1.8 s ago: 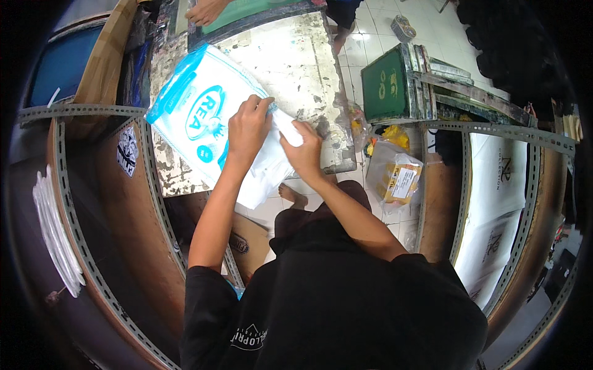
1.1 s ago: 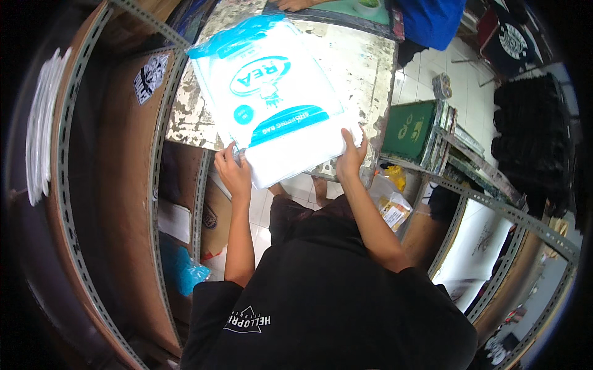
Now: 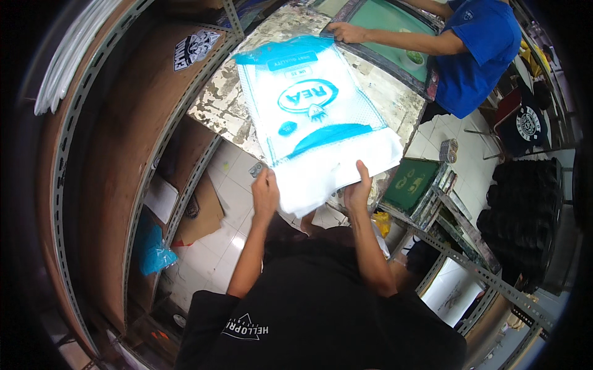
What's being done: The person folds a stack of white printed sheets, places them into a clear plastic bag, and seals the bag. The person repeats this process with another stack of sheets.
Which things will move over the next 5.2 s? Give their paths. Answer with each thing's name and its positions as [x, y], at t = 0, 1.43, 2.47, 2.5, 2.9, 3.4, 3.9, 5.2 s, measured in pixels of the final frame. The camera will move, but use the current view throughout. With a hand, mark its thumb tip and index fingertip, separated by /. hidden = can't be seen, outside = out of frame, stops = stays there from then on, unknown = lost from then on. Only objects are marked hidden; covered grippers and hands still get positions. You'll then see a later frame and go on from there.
clear plastic bag with blue REA print: [313, 111] [309, 117] [304, 117] [302, 118] [303, 113] [254, 123] [135, 132] [121, 139]
stack of white sheets with gold logo: [319, 128] [315, 132] [308, 131] [306, 131] [308, 125] [264, 135] [146, 139] [129, 145]
left hand: [269, 170]/[270, 175] [281, 166]/[276, 169] [268, 132]/[246, 128] [261, 124]/[241, 124] [262, 109]/[250, 112] [211, 140]/[207, 136] [108, 158]/[110, 156] [133, 152]/[130, 138]
right hand: [353, 164]/[359, 154] [360, 137]/[358, 137] [331, 181]/[330, 171] [329, 181]/[328, 172] [356, 118]/[371, 114] [300, 106]/[298, 103] [142, 102]/[153, 89] [145, 153]/[139, 147]

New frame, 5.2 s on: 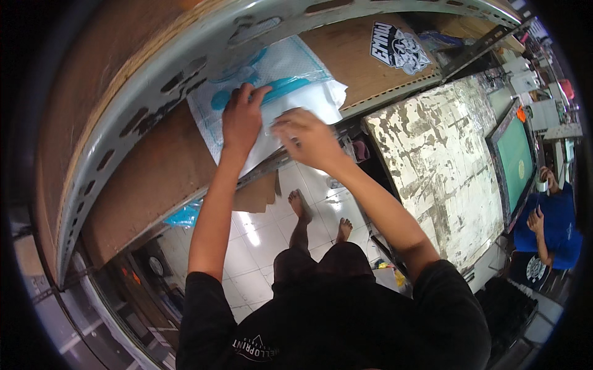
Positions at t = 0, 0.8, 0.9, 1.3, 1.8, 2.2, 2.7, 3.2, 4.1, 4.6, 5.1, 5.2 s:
clear plastic bag with blue REA print: [250, 79] [260, 64] [261, 66] [256, 73] [246, 76] [242, 81] [243, 79] [242, 78] [263, 94] [328, 160] [444, 202] [449, 206]
stack of white sheets with gold logo: [264, 97] [267, 90] [269, 90] [267, 90] [257, 86] [251, 86] [252, 84] [249, 86] [265, 105] [328, 167] [444, 202] [449, 206]
left hand: [258, 107]/[269, 88] [317, 75]/[335, 63] [321, 76]/[338, 62] [264, 98]/[268, 75] [260, 121]/[259, 111] [259, 127]/[259, 117] [265, 127]/[265, 116] [237, 140]/[235, 130] [212, 113]/[217, 112] [318, 149]/[310, 138] [479, 230]/[477, 218] [467, 240]/[467, 228]
right hand: [289, 129]/[287, 115] [311, 101]/[318, 84] [324, 100]/[328, 86] [306, 159]/[299, 148] [261, 122]/[266, 98] [267, 129]/[268, 108] [267, 133]/[273, 116] [264, 127]/[271, 115] [306, 75]/[310, 76] [376, 196]/[374, 182] [387, 232]/[388, 219] [376, 238]/[383, 224]

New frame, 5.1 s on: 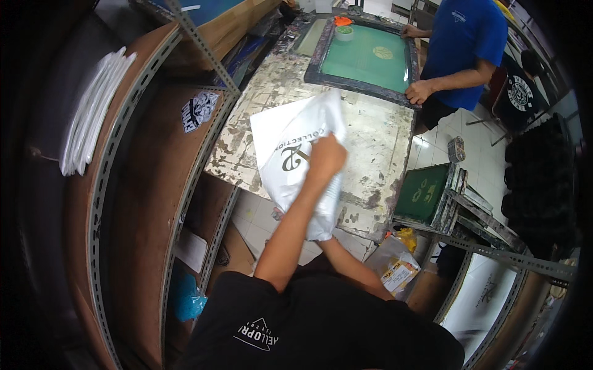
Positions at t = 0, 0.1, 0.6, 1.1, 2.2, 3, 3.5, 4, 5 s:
clear plastic bag with blue REA print: [298, 162] [317, 158] [334, 169] [305, 161] [290, 139] [282, 145] [280, 146] [276, 148] [285, 152]
stack of white sheets with gold logo: [298, 162] [318, 158] [334, 169] [305, 161] [295, 143] [294, 149] [296, 149] [290, 150] [289, 153]
left hand: [339, 148]/[333, 141] [363, 163]/[355, 154] [296, 165]/[269, 165] [260, 159]/[255, 161] [323, 178]/[322, 175] [327, 192]/[326, 178] [330, 195]/[325, 180] [333, 197]/[328, 183] [330, 198]/[330, 190]
right hand: [288, 219]/[292, 209] [284, 230]/[290, 215] [367, 236]/[351, 233] [333, 207]/[340, 203] [278, 145]/[273, 133] [245, 139]/[241, 136] [237, 139]/[235, 130] [233, 147]/[223, 139] [271, 165]/[260, 151]

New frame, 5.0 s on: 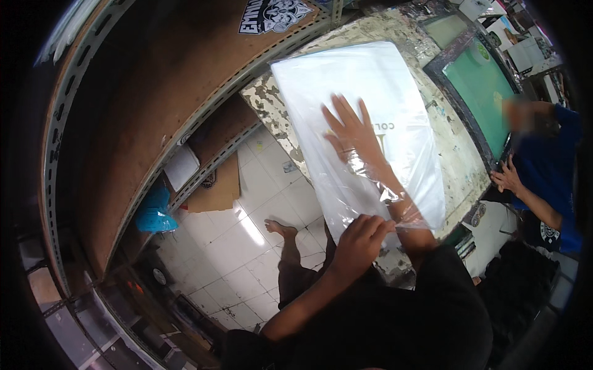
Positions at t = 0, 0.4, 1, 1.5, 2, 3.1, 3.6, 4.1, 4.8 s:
clear plastic bag with blue REA print: [357, 134] [364, 144] [366, 128] [378, 136] [389, 154] [397, 151] [390, 147] [391, 142] [391, 154]
stack of white sheets with gold logo: [357, 134] [364, 144] [366, 128] [378, 136] [389, 154] [384, 138] [380, 136] [384, 135] [387, 148]
left hand: [382, 231]/[388, 224] [332, 181]/[298, 174] [325, 154]/[316, 153] [322, 166]/[310, 160] [344, 192]/[333, 174] [383, 204]/[387, 198] [379, 212]/[388, 202] [373, 210]/[382, 201] [373, 211]/[381, 202]
right hand: [328, 137]/[323, 112] [438, 204]/[450, 198] [420, 169]/[422, 163] [418, 185]/[418, 182] [426, 210]/[433, 206] [375, 185]/[378, 162] [322, 189]/[319, 161] [362, 216]/[368, 202] [369, 213]/[380, 193]

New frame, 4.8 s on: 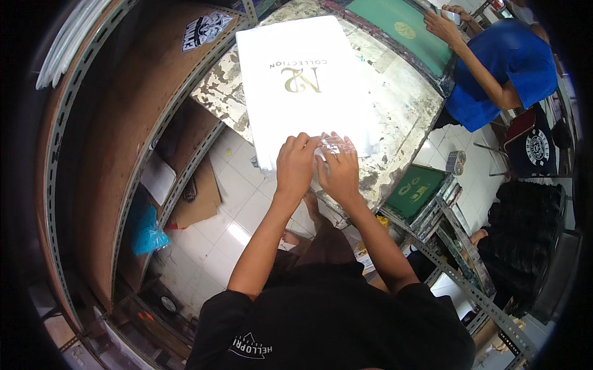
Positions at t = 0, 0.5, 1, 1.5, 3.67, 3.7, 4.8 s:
left hand: [312, 153]/[317, 142] [311, 156]/[319, 147] [314, 156]/[320, 148] [267, 124]/[259, 120] [339, 155]/[340, 152] [339, 155]/[340, 151] [352, 161]/[348, 150]
right hand: [313, 159]/[317, 137] [280, 112]/[293, 89] [326, 116]/[339, 93] [369, 125]/[375, 124] unknown

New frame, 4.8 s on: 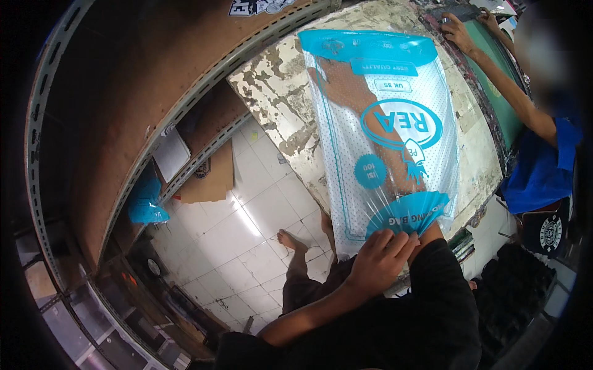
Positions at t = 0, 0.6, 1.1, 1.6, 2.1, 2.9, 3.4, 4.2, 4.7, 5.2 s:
clear plastic bag with blue REA print: [385, 134] [381, 131] [382, 133] [379, 134] [376, 137] [393, 152] [391, 148] [393, 154] [389, 146] [383, 140]
stack of white sheets with gold logo: hidden hidden hidden hidden hidden [387, 143] [385, 140] [393, 154] [387, 142] [383, 140]
left hand: [412, 246]/[414, 235] [412, 247]/[416, 234] [414, 248]/[416, 234] [415, 247]/[415, 235] [397, 237]/[402, 228] [371, 227]/[385, 209] [367, 224]/[386, 211] [327, 238]/[329, 234] [327, 242]/[328, 240] [334, 200]/[311, 193]

